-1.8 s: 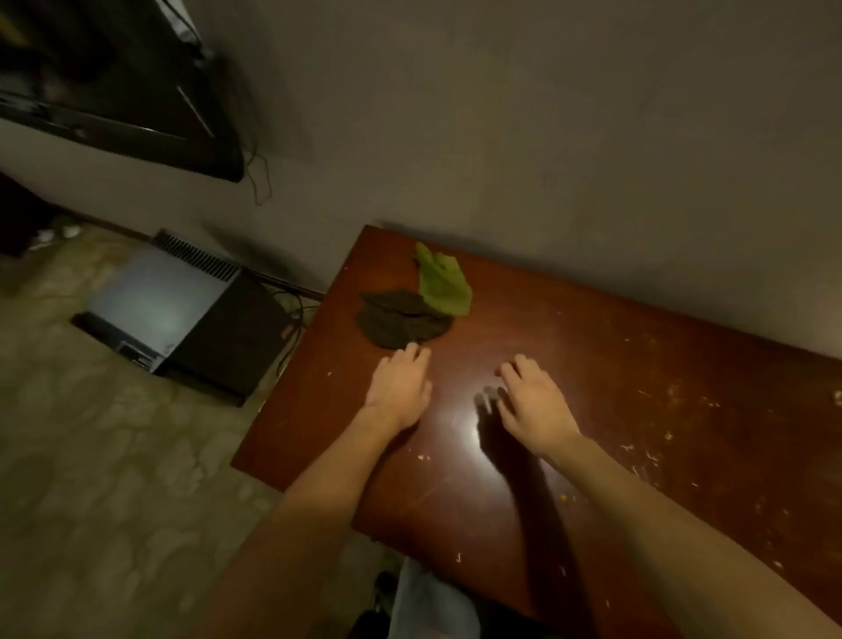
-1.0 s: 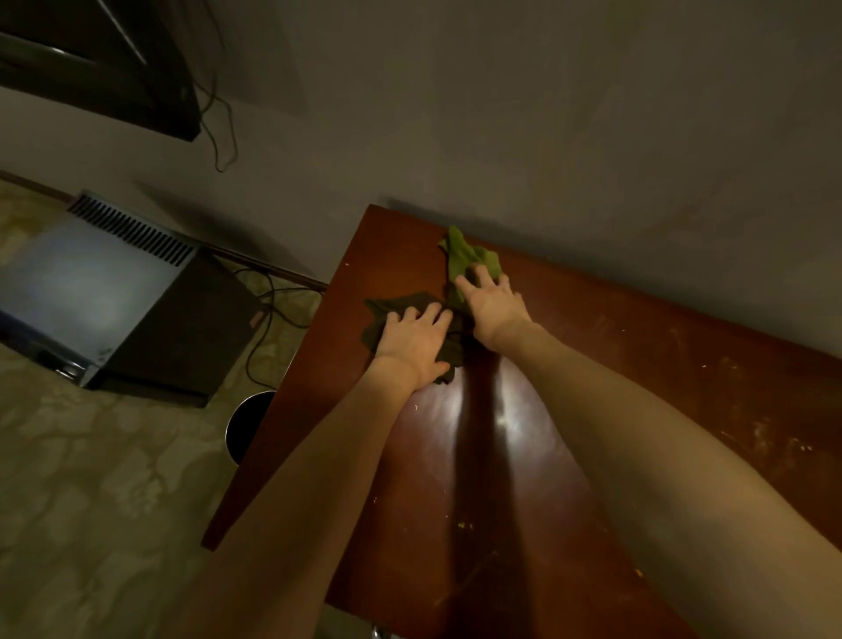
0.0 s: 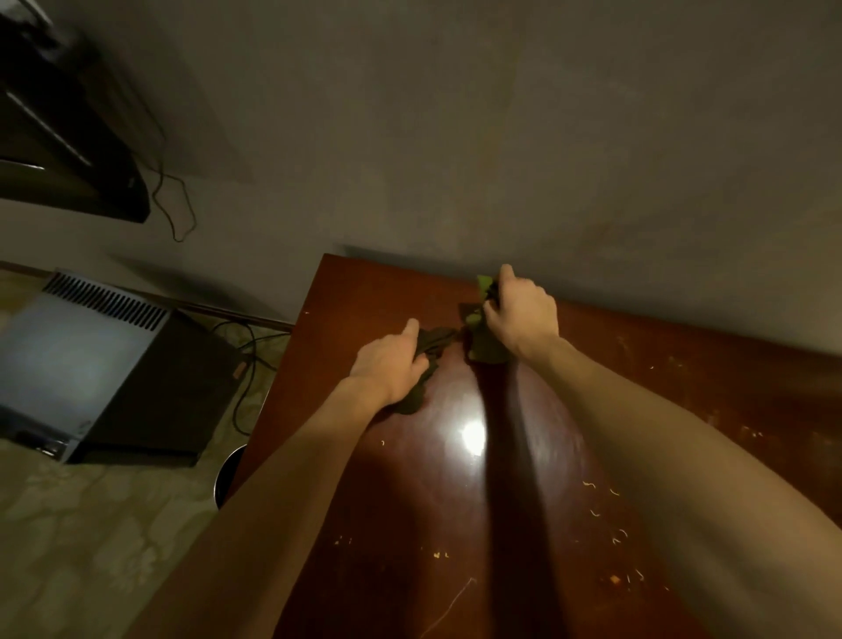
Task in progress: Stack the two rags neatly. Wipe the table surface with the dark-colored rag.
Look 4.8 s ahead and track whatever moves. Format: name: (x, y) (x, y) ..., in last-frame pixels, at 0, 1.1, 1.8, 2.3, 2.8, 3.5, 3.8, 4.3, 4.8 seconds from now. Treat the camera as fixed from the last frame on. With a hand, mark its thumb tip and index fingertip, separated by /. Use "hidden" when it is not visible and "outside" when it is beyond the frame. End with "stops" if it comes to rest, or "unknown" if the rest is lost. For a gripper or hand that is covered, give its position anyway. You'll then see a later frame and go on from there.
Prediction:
dark brown rag: (421, 365) (628, 375) outside outside (537, 345) (371, 352) (387, 344) (398, 340) (403, 327)
green rag: (484, 318) outside outside outside hidden hidden hidden hidden hidden
left hand: (425, 353)/(420, 337) (628, 367)/(620, 348) outside outside (518, 322)/(510, 319) (336, 319)/(341, 339) (360, 323)/(353, 327) (357, 306)/(355, 297) (326, 361)/(311, 331)
right hand: (490, 300)/(505, 285) outside outside outside (559, 351)/(564, 349) (403, 333)/(408, 332) (412, 305)/(412, 317) (440, 308)/(455, 297) (363, 335)/(390, 306)

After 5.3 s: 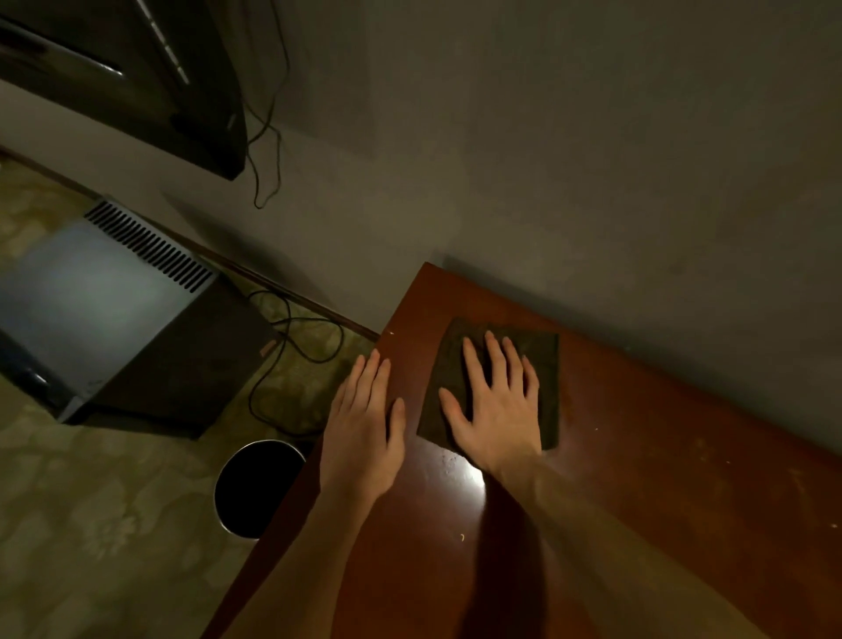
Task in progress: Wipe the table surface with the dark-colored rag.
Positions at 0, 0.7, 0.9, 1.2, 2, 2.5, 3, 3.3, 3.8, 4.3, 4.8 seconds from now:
dark brown rag: (491, 385) (485, 341) (475, 350) (489, 355) (456, 392) (468, 414) (489, 377) (493, 420) (507, 431) (500, 346) (490, 484)
right hand: (448, 388)/(472, 342) (438, 346)/(451, 302) (431, 359)/(436, 315) (475, 351)/(468, 323) (423, 390)/(433, 351) (432, 420)/(436, 375) (451, 374)/(461, 336) (456, 421)/(461, 376) (469, 429)/(476, 385) (466, 339)/(470, 304) (453, 479)/(454, 431)

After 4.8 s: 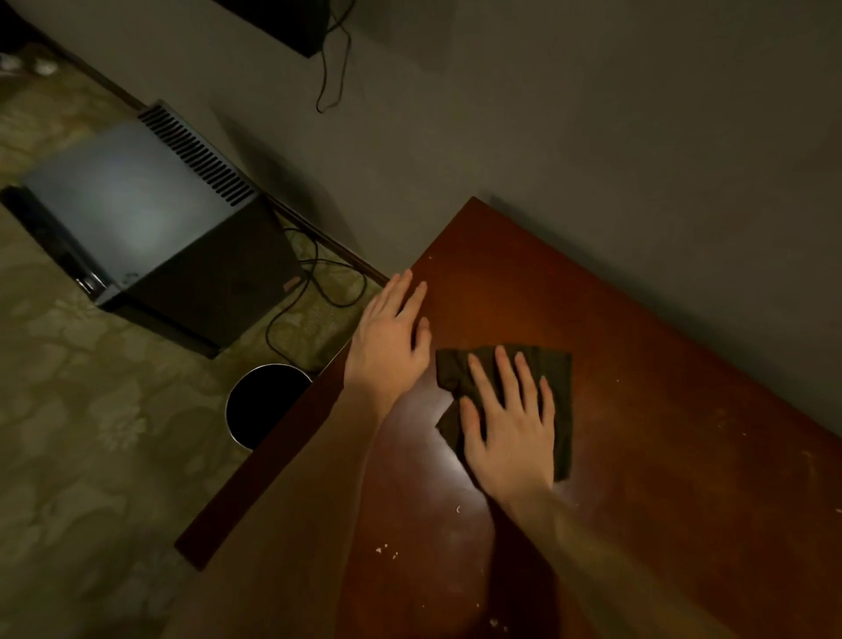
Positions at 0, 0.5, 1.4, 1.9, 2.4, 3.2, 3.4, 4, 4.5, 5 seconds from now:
dark brown rag: (505, 411) (493, 381) (444, 400) (379, 367) (445, 442) (381, 455) (367, 431) (294, 514) (274, 534) (354, 558)
left hand: (424, 316)/(420, 278) (415, 311)/(412, 275) (259, 457)/(251, 423) (247, 454)/(254, 468) (249, 457)/(256, 470) (250, 455)/(255, 466) (251, 453)/(256, 464) (186, 443)/(249, 447) (217, 456)/(257, 458) (282, 492)/(274, 437)
right hand: (470, 400)/(477, 358) (457, 371)/(463, 331) (412, 412)/(399, 373) (326, 386)/(315, 352) (415, 448)/(395, 409) (320, 475)/(322, 416) (305, 451)/(311, 396) (216, 535)/(229, 471) (191, 583)/(195, 521) (273, 597)/(281, 528)

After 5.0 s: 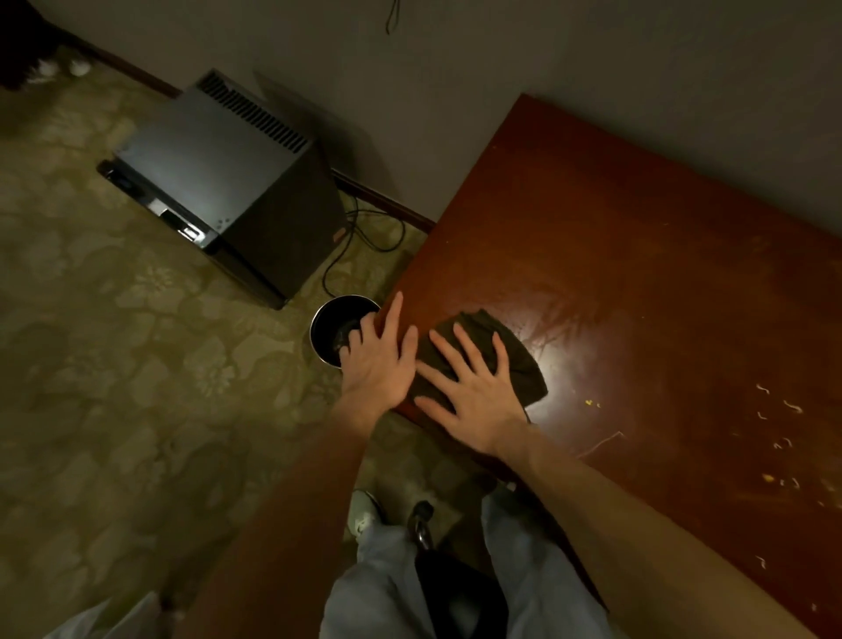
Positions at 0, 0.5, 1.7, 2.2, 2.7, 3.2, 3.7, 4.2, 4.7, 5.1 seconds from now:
dark brown rag: (476, 366) (493, 378) (536, 342) (558, 255) (580, 276) (600, 295) (608, 230) (670, 233) (667, 249) (622, 316)
left hand: (413, 327)/(397, 294) (412, 330)/(401, 296) (422, 318)/(414, 287) (476, 286)/(475, 251) (512, 260)/(513, 231) (514, 263)/(512, 234) (566, 196)/(563, 176) (572, 210)/(570, 181) (576, 212)/(577, 182) (577, 212)/(578, 184)
right hand: (422, 396)/(415, 356) (439, 393)/(439, 351) (489, 335)/(496, 298) (515, 244)/(521, 216) (535, 262)/(543, 232) (556, 273)/(575, 248) (566, 209)/(585, 184) (650, 213)/(667, 192) (650, 227)/(674, 209) (603, 302)/(622, 272)

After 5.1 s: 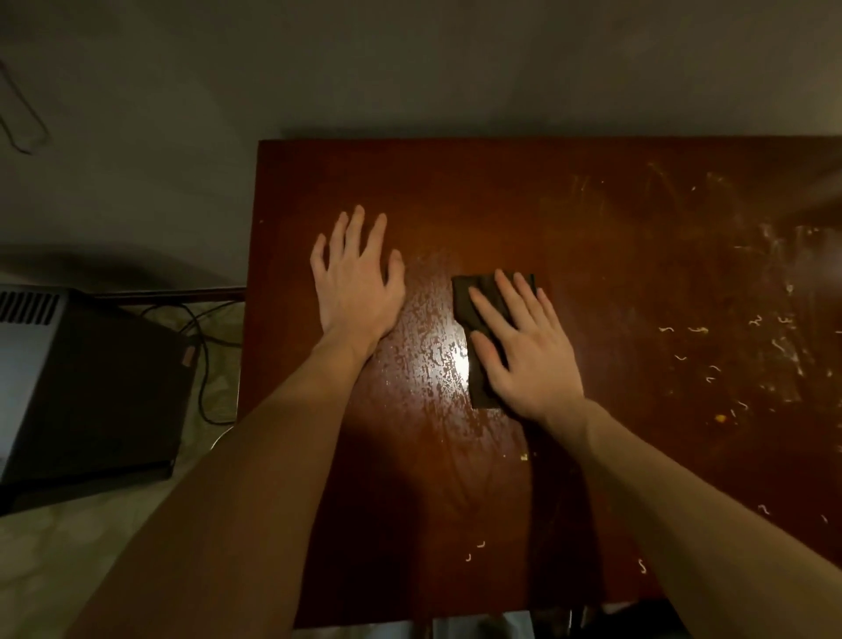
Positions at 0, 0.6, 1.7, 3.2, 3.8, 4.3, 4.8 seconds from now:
dark brown rag: (503, 339) (479, 371) (426, 544) (630, 520) (602, 435) (610, 408) (649, 518)
left hand: (393, 250)/(377, 215) (399, 290)/(389, 247) (444, 376)/(429, 337) (462, 385)/(437, 338) (478, 383)/(448, 330) (480, 386)/(450, 331) (486, 385)/(450, 329)
right hand: (475, 335)/(475, 289) (454, 376)/(441, 329) (384, 576)/(366, 515) (610, 562)/(557, 539) (566, 461)/(532, 416) (568, 406)/(553, 361) (612, 540)/(580, 491)

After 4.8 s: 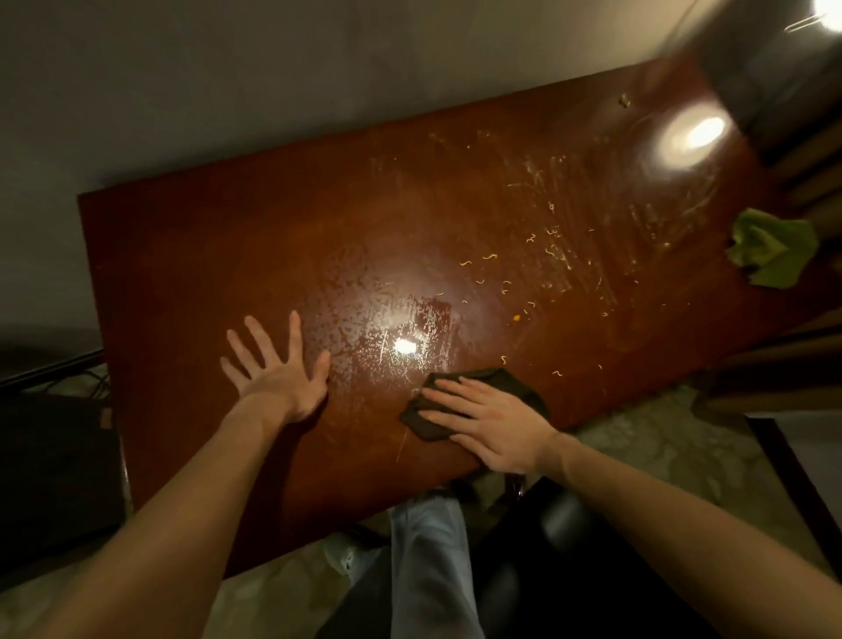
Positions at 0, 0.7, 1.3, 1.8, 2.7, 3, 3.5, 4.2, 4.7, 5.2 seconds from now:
dark brown rag: (474, 406) (418, 339) (407, 347) (414, 322) (440, 228) (391, 248) (420, 241) (464, 180) (466, 158) (505, 221)
left hand: (329, 347)/(290, 312) (362, 314)/(347, 284) (353, 313)/(342, 282) (340, 302)/(323, 274) (315, 262)/(297, 235) (318, 263)/(298, 236) (319, 263)/(300, 246) (358, 176)/(344, 153) stops
right hand: (450, 431)/(423, 404) (381, 342)/(376, 306) (364, 354)/(358, 316) (376, 321)/(372, 285) (404, 208)/(417, 185) (354, 246)/(348, 218) (383, 219)/(399, 193) (433, 154)/(463, 140) (440, 134)/(464, 117) (481, 192)/(510, 183)

